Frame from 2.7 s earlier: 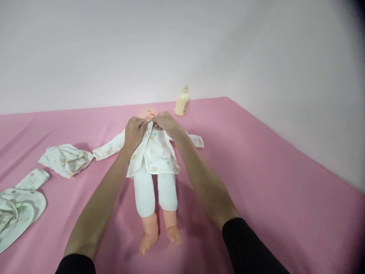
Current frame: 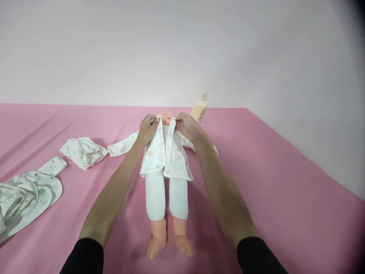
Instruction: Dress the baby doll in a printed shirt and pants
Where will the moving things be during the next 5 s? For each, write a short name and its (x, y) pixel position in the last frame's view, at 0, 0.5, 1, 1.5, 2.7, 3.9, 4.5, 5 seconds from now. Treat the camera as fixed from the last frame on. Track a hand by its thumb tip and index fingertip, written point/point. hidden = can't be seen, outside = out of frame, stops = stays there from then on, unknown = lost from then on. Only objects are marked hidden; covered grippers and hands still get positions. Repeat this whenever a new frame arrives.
left hand: (161, 118)/(159, 120) (152, 112)/(151, 113) (166, 122)/(164, 124) (167, 122)/(166, 124) (165, 122)/(165, 122) (166, 123)/(167, 124) (167, 122)/(168, 123) (167, 122)/(167, 126)
right hand: (175, 117)/(178, 120) (171, 121)/(176, 123) (169, 120)/(172, 123) (168, 120)/(173, 124) (165, 119)/(166, 120) (168, 123)/(163, 117) (169, 124)/(170, 121) (170, 124)/(171, 121)

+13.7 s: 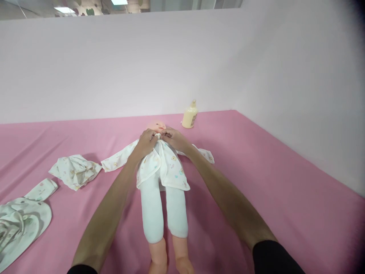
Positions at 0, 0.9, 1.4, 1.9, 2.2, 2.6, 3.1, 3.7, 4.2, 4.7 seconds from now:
right hand: (161, 136)/(160, 138) (156, 139)/(157, 136) (159, 138)/(156, 140) (156, 140)/(159, 141) (163, 143)/(161, 143) (163, 140)/(162, 140) (161, 143)/(160, 140) (162, 141)/(162, 141) stops

